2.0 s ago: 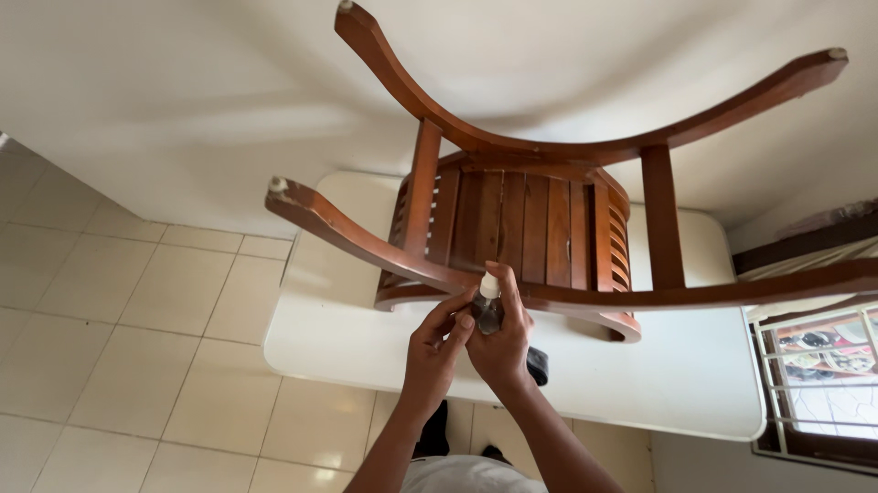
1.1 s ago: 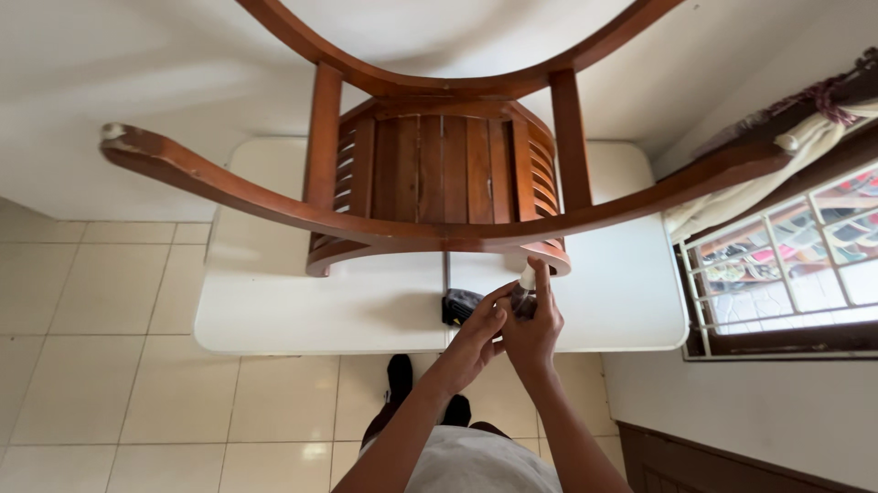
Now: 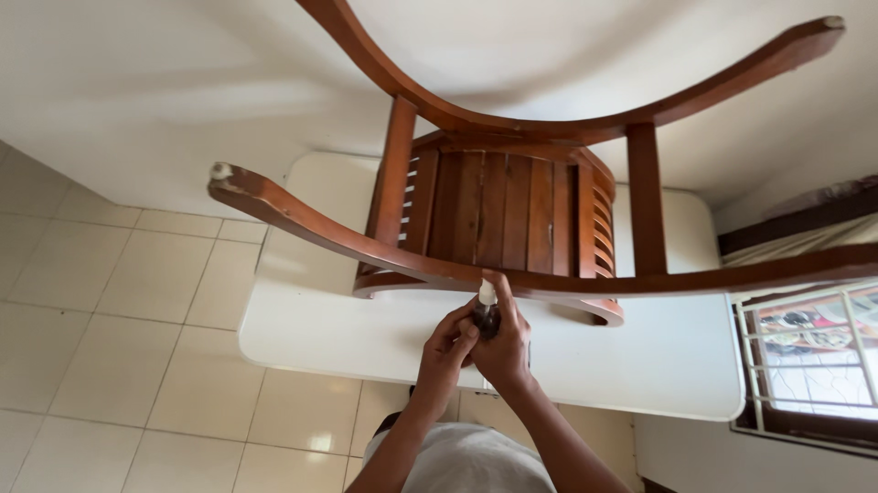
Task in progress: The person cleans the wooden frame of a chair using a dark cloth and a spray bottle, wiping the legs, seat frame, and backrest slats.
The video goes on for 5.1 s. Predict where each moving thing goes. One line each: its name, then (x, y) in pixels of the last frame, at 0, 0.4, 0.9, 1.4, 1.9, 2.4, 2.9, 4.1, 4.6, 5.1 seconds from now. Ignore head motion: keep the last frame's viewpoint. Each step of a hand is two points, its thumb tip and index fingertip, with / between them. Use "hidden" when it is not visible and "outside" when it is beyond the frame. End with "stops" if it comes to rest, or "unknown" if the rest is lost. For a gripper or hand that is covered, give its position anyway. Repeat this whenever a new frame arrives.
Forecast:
small clear spray bottle with white nozzle: (486, 310) (461, 289) (462, 241) (473, 169) (472, 197) (471, 237) (473, 251) (501, 289) (606, 359) (648, 392)
left hand: (472, 330)/(475, 306) (450, 311)/(458, 289) (453, 264)/(465, 243) (468, 189)/(486, 174) (468, 221)/(481, 209) (462, 254)/(473, 238) (461, 267)/(469, 250) (489, 305)/(488, 277) (580, 366)/(585, 341) (621, 398)/(626, 384)
right hand: (468, 316)/(492, 271) (449, 299)/(470, 254) (457, 252)/(486, 211) (472, 185)/(506, 134) (469, 210)/(501, 163) (464, 248)/(492, 206) (459, 265)/(496, 211) (479, 287)/(508, 248) (573, 353)/(621, 323) (613, 396)/(670, 374)

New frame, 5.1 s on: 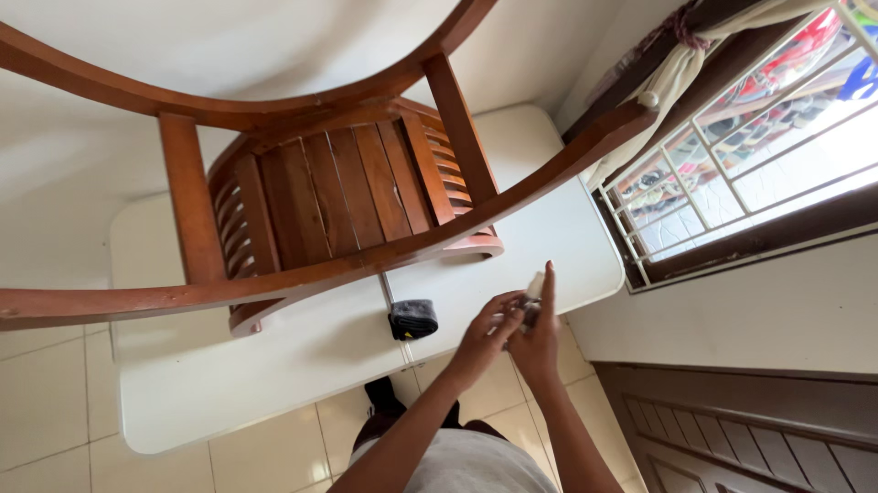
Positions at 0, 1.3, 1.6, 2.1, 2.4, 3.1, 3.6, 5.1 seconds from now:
small clear spray bottle with white nozzle: (531, 301) (453, 281) (439, 280) stops
dark gray folded cloth: (413, 319) (393, 306) (305, 339) (328, 330) (410, 315) (326, 337) (345, 339) (203, 293)
left hand: (518, 312)/(523, 295) (394, 307)/(390, 300) (303, 353)/(286, 333) (338, 340)/(312, 325) (422, 340)/(403, 321) (332, 357)/(314, 341) (359, 355)/(348, 338) (161, 324)/(139, 293)
right hand: (515, 311)/(554, 270) (451, 295)/(459, 272) (438, 294)/(448, 272) (477, 322)/(491, 308) (505, 341)/(516, 330) (467, 345)/(468, 327) (386, 369)/(387, 365) (257, 312)/(256, 260)

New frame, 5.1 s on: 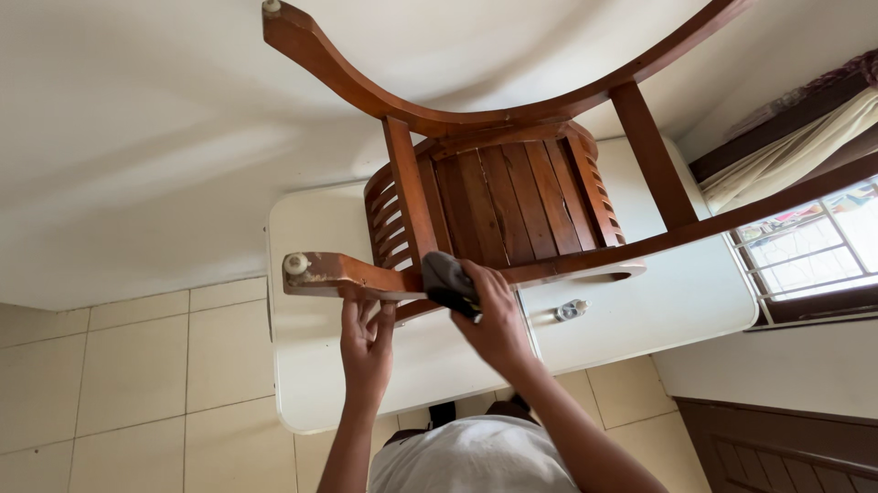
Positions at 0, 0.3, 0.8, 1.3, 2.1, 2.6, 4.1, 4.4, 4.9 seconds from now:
dark gray folded cloth: (450, 283) (488, 280) (444, 292) (419, 288) (420, 259) (411, 263) (391, 286) (392, 250) (398, 244)
left hand: (388, 308)/(362, 278) (386, 300)/(379, 290) (393, 304)/(383, 294) (351, 289)/(333, 250) (346, 278)/(322, 244) stops
right hand: (456, 310)/(469, 261) (485, 299)/(495, 256) (443, 312)/(453, 270) (411, 304)/(429, 257) (415, 283)/(429, 231) (406, 281)/(416, 234) (394, 295)/(395, 260) (396, 276)/(397, 224) (404, 270)/(404, 219)

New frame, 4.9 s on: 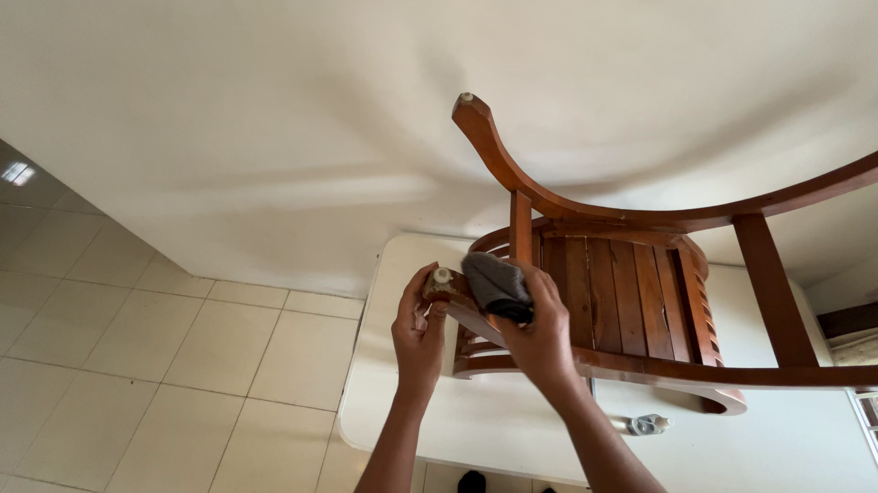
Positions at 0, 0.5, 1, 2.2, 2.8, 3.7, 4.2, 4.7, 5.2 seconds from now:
dark gray folded cloth: (497, 286) (495, 288) (497, 289) (474, 286) (478, 315) (478, 287) (494, 296) (498, 317) (498, 344)
left hand: (446, 297)/(434, 267) (444, 297)/(433, 266) (440, 296)/(430, 266) (436, 294)/(426, 264) (438, 297)/(428, 266) (438, 299)/(428, 267) (445, 302)/(429, 265) (454, 319)/(411, 270) (453, 318)/(442, 295)
right hand: (495, 310)/(508, 266) (492, 314)/(504, 271) (489, 317)/(508, 270) (472, 312)/(488, 265) (483, 338)/(496, 292) (483, 315)/(495, 266) (487, 321)/(508, 276) (494, 334)/(514, 294) (491, 353)/(505, 321)

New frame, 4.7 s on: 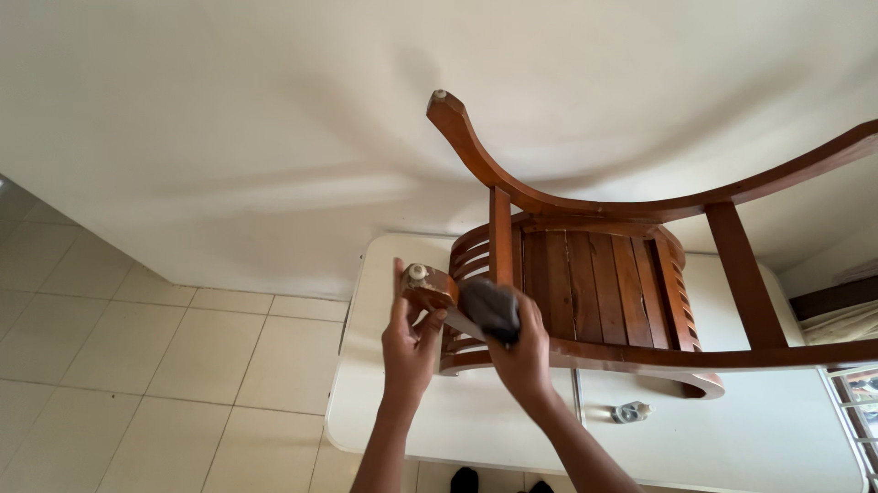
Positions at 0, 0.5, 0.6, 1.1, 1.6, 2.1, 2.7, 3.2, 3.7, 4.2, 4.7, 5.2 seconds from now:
dark gray folded cloth: (488, 310) (489, 336) (499, 318) (489, 347) (482, 338) (500, 318) (526, 323) (529, 362) (496, 350) (532, 334) (584, 360) (554, 362)
left hand: (445, 314)/(399, 267) (444, 313)/(432, 290) (445, 312)/(433, 291) (444, 311)/(434, 293) (444, 316)/(431, 293) (472, 335)/(442, 300) (468, 328)/(445, 302) (470, 337)/(437, 303) (468, 338)/(445, 313) (483, 346)/(446, 309) (486, 340)/(437, 304) (484, 337)/(441, 312)
right hand: (485, 327)/(503, 286) (482, 346)/(495, 314) (496, 335)/(510, 299) (490, 360)/(498, 327) (485, 359)/(494, 318) (508, 339)/(514, 301) (531, 346)/(540, 307) (533, 381)/(540, 343) (501, 373)/(513, 333) (535, 357)/(545, 318) (589, 382)/(593, 346) (572, 388)/(556, 348)

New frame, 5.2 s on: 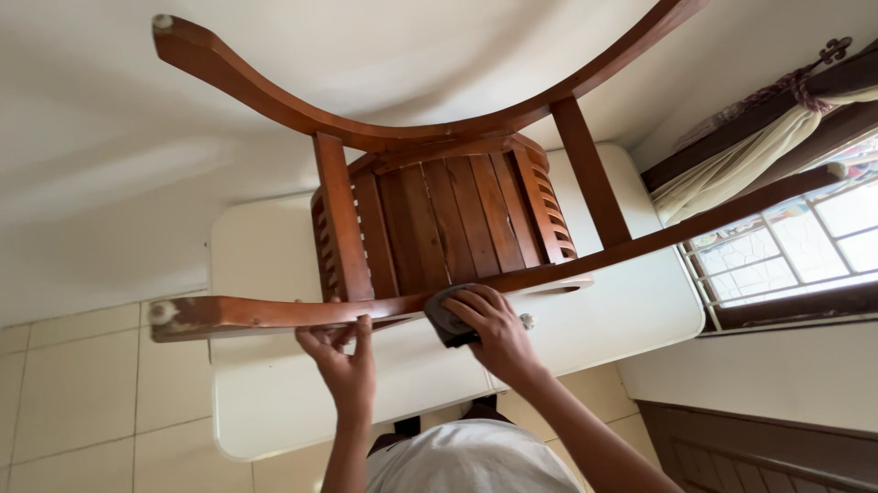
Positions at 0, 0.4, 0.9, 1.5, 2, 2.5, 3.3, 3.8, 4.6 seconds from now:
dark gray folded cloth: (451, 315) (481, 279) (531, 275) (609, 247) (587, 276) (608, 242) (692, 211) (667, 228) (553, 258)
left hand: (368, 318)/(312, 304) (413, 329)/(344, 337) (480, 301)/(469, 264) (489, 292)/(489, 266) (492, 290)/(490, 268) (566, 282)/(561, 248) (551, 275)/(550, 252) (654, 271)/(640, 203) (561, 272)/(524, 255)
right hand: (474, 335)/(450, 302) (495, 289)/(480, 258) (548, 289)/(531, 264) (622, 263)/(600, 244) (605, 287)/(578, 273) (619, 257)/(596, 236) (686, 231)/(676, 203) (679, 254)/(695, 202) (603, 318)/(609, 260)

